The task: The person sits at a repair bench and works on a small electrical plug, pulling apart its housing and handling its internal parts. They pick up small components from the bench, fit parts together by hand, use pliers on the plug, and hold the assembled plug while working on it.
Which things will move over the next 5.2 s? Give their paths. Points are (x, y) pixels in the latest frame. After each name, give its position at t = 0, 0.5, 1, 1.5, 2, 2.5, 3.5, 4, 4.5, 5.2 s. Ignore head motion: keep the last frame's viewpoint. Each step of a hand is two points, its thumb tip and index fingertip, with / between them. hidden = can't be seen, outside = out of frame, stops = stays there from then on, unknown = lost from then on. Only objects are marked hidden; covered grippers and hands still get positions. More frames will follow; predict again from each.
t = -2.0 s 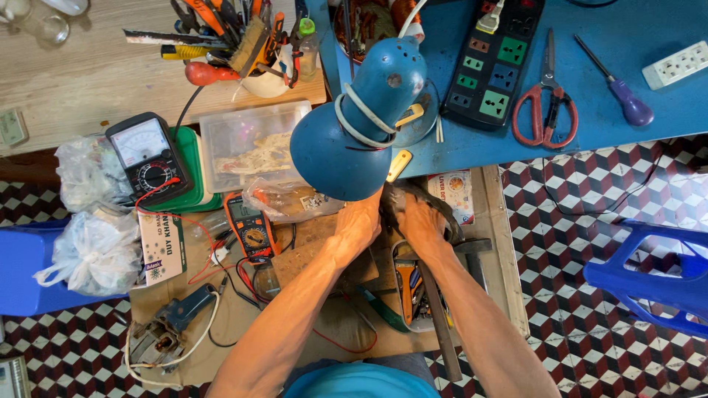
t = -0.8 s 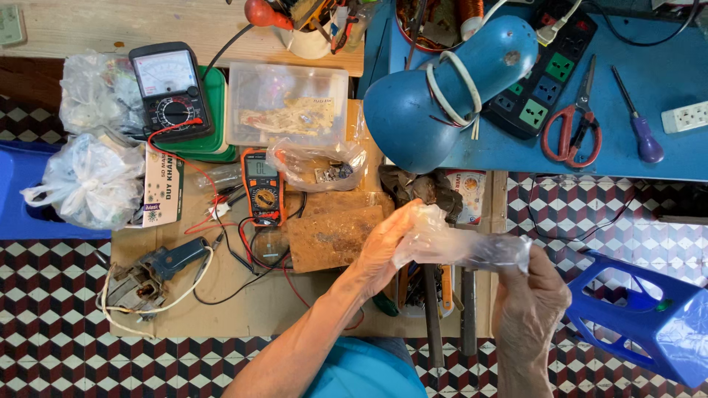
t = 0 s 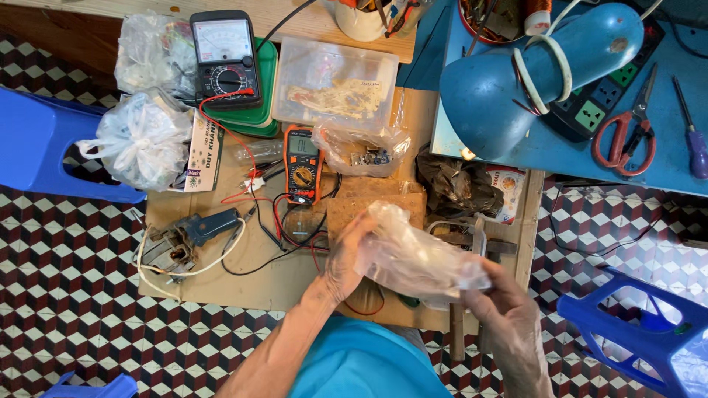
small yellow plug component: (401, 216) (368, 218) hidden hidden hidden hidden (370, 219) (370, 219) (370, 219) (373, 235)
large clear plastic bag: (418, 259) (383, 258) (383, 254) (393, 252) (398, 276) (413, 230) (386, 216) (390, 227) (395, 229) (388, 214)
clear plastic bag of small components: (362, 149) (362, 149) (362, 149) (362, 149) (362, 149) (368, 147) (374, 99) (420, 92) (413, 115) (413, 115)
left hand: (373, 222)/(384, 210) (347, 210)/(371, 205) (348, 217)/(365, 199) (346, 224)/(362, 212) (362, 236)/(375, 230) (365, 154)/(306, 111) (377, 73)/(376, 65) (438, 44)/(428, 36) (373, 183)/(376, 178) (349, 220)/(346, 194)
right hand: (468, 294)/(471, 261) (381, 345)/(380, 331) (378, 263)/(374, 250) (380, 239)/(384, 219) (381, 251)/(382, 243) (379, 222)/(390, 211) (380, 239)/(388, 214) (419, 244)/(425, 223) (400, 247)/(398, 230) (373, 257)/(386, 233)

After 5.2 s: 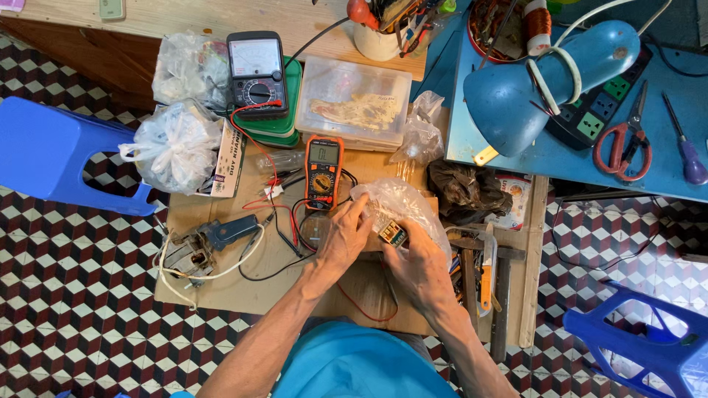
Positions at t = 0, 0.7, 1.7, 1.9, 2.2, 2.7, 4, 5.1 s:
small yellow plug component: (392, 232) (455, 247) (428, 239) (429, 244) (436, 247) (430, 251) (422, 213) (428, 215)
large clear plastic bag: (403, 216) (385, 169) (401, 176) stops
left hand: (369, 218)/(367, 194) (355, 177)/(355, 150) (418, 266)/(418, 214) (427, 270)/(428, 230) (436, 265)/(430, 235) (422, 264)/(421, 237) (416, 225)/(421, 197) (425, 227)/(429, 199)
right hand: (392, 252)/(404, 230) (477, 254)/(449, 244) (446, 248)/(427, 239) (443, 248)/(427, 242) (474, 254)/(438, 245) (443, 272)/(435, 243) (426, 235)/(435, 208) (426, 235)/(435, 208)

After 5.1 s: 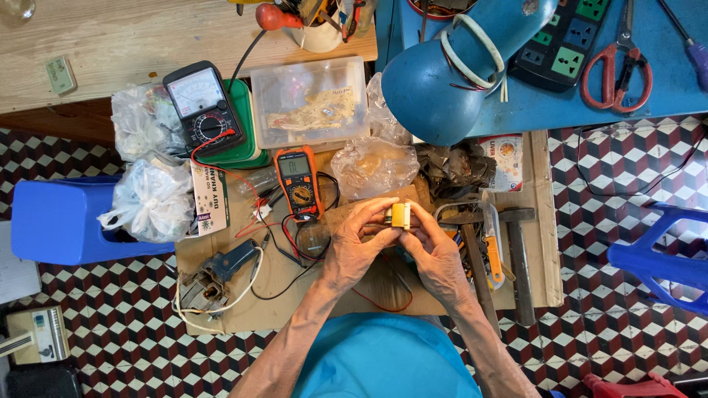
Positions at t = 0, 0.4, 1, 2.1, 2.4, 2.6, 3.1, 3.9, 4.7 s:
small yellow plug component: (399, 216) (402, 220) (391, 223) (374, 224) (377, 224) (379, 226) (380, 228) (387, 229) (386, 230)
green-handled knife: (407, 256) (407, 256) (407, 256) (413, 268) (436, 267) (407, 250) (405, 250) (411, 250) (406, 245)
left hand: (395, 232)/(395, 201) (401, 241)/(398, 210) (392, 246)/(385, 210) (378, 239)/(369, 214) (380, 239)/(373, 211) (380, 244)/(373, 214) (379, 244)/(375, 215) (383, 244)/(378, 216) (387, 244)/(376, 218)
right hand: (404, 236)/(410, 203) (412, 232)/(411, 204) (405, 244)/(406, 211) (412, 283)/(418, 271) (428, 284)/(427, 261) (398, 266)/(401, 242) (395, 263)/(407, 243) (399, 261)/(411, 245) (390, 254)/(400, 236)

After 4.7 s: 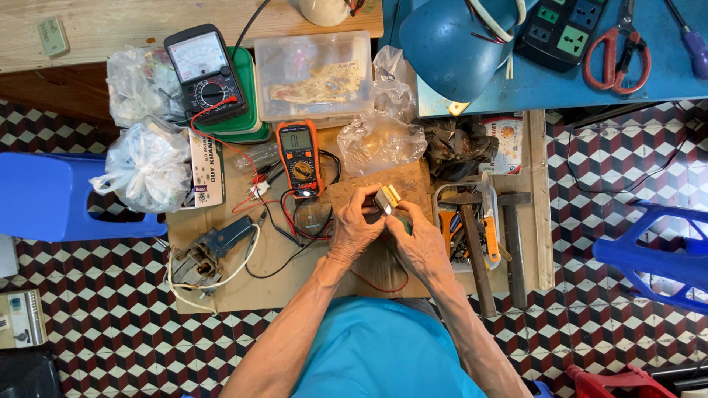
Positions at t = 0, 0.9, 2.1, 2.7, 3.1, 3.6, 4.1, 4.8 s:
green-handled knife: (402, 223) (399, 218) (397, 217) (393, 219) (395, 224) (396, 230) (395, 231) (402, 253)
right hand: (390, 220)/(400, 205) (386, 214)/(400, 202) (384, 211)/(398, 201) (394, 229)/(395, 200) stops

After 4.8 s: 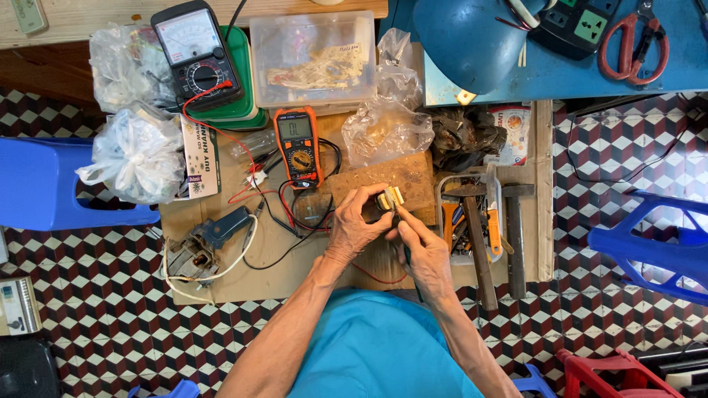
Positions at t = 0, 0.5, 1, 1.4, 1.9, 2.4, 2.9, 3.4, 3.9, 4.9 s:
green-handled knife: (406, 250) (401, 246) (399, 228) (419, 255) (406, 243) (403, 227) (403, 227) (408, 227) (415, 221) (438, 237)
right hand: (403, 227)/(397, 207) (399, 231)/(399, 207) (399, 228)/(397, 205) (409, 222)/(401, 206) (404, 228)/(401, 206) (402, 226)/(399, 206) (401, 225)/(400, 206) (403, 224)/(404, 199) (411, 217)/(405, 199) (419, 214)/(404, 202)

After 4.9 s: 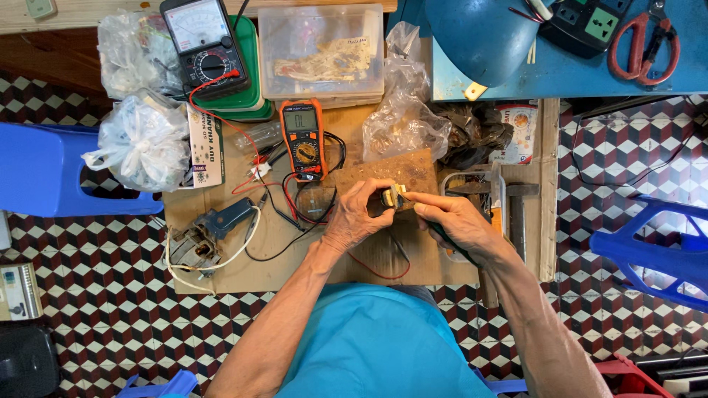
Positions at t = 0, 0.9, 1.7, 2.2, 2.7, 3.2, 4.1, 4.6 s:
green-handled knife: (440, 231) (437, 219) (446, 234) (438, 246) (428, 234) (437, 239) (462, 244) (428, 243)
left hand: (390, 211)/(389, 182) (387, 216)/(391, 185) (393, 203)/(393, 176) (391, 197)/(386, 173) (395, 206)/(399, 184) (399, 205)/(403, 183) (389, 218)/(388, 188) (387, 199)/(385, 164)
right hand: (421, 207)/(407, 195) (421, 198)/(407, 186) (432, 226)/(433, 201) (426, 224)/(423, 196) (421, 217)/(408, 193) (425, 219)/(412, 199) (445, 199)/(437, 186) (419, 197)/(411, 181)

